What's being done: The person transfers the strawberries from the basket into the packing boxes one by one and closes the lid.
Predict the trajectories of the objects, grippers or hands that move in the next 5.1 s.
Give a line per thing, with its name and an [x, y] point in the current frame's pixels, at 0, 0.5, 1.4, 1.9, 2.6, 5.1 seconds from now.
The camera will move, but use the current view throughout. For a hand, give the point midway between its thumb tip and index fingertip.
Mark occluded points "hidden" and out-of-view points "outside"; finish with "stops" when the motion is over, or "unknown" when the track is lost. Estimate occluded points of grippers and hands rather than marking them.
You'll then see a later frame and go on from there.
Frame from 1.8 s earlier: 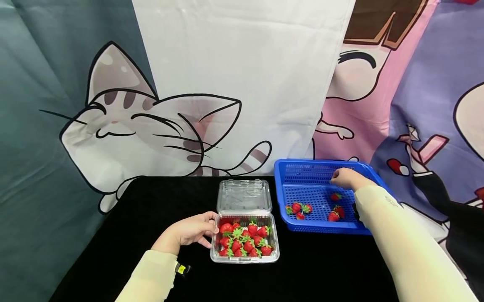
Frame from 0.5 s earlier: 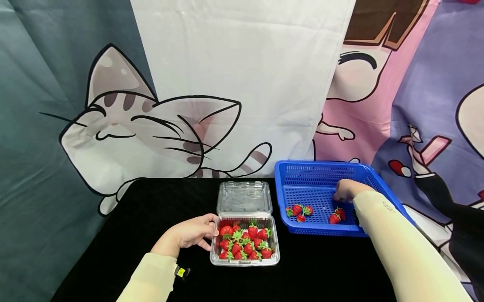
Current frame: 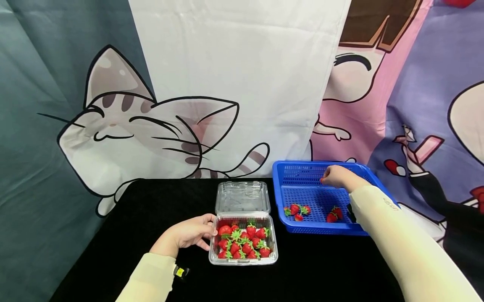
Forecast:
red strawberry: [323, 180] [300, 176] [245, 222] [242, 227] stops
right hand: [324, 184] [302, 180] [247, 225] [244, 231] [244, 233] [339, 205]

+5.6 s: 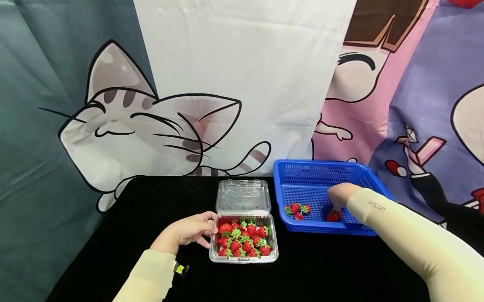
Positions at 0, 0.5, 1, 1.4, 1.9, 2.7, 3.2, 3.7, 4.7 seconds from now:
red strawberry: [336, 210] [334, 206] [332, 203] [311, 187] [281, 202] [256, 235] [253, 234] stops

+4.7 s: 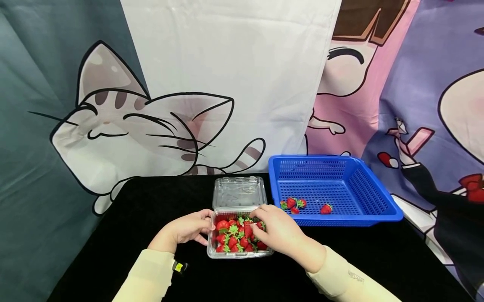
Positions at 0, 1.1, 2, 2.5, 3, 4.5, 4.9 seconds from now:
red strawberry: [326, 209] hidden hidden [324, 210] [316, 193] [243, 240] [241, 241]
right hand: [250, 224] [322, 208] unknown

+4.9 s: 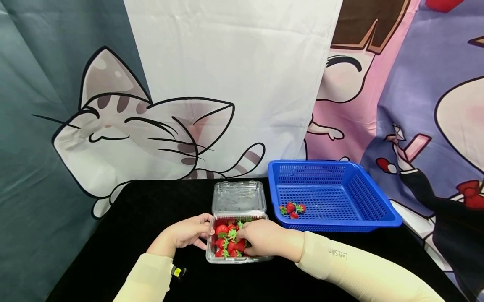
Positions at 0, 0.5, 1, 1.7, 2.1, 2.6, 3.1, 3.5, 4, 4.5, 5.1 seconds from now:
red strawberry: [301, 209] [301, 209] [301, 209] [301, 209] [301, 209] [301, 210] [304, 210] [308, 203] [293, 191] [251, 216] [239, 232]
right hand: [242, 251] [241, 246] [259, 215] [301, 208] [304, 211] [303, 215] [307, 216] [308, 209] [290, 197] [248, 219] [238, 235]

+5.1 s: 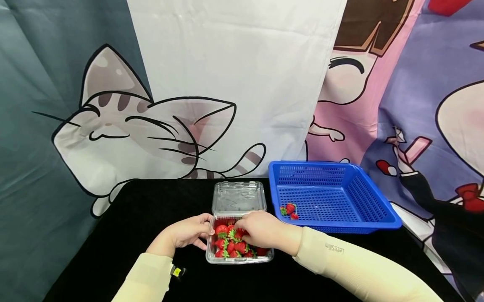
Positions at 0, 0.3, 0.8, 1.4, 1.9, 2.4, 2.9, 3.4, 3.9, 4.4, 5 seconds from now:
red strawberry: [290, 208] [290, 208] [290, 208] [290, 208] [290, 208] [290, 207] [290, 188] [285, 170] [243, 218] [230, 246] [227, 245]
right hand: [238, 236] [240, 232] [257, 211] [290, 195] [293, 204] [293, 209] [292, 192] [284, 176] [243, 221] [230, 250] [227, 249]

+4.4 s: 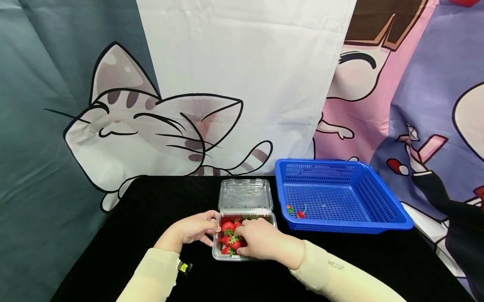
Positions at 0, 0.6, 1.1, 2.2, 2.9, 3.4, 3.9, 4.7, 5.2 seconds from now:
small orange-red strawberry: [290, 209] [290, 209] [290, 209] [290, 209] [290, 209] [290, 209] [291, 209] [292, 196] [284, 183]
right hand: [236, 247] [233, 247] [233, 245] [275, 208] [307, 193] [292, 209] [291, 212] [292, 199] [285, 190]

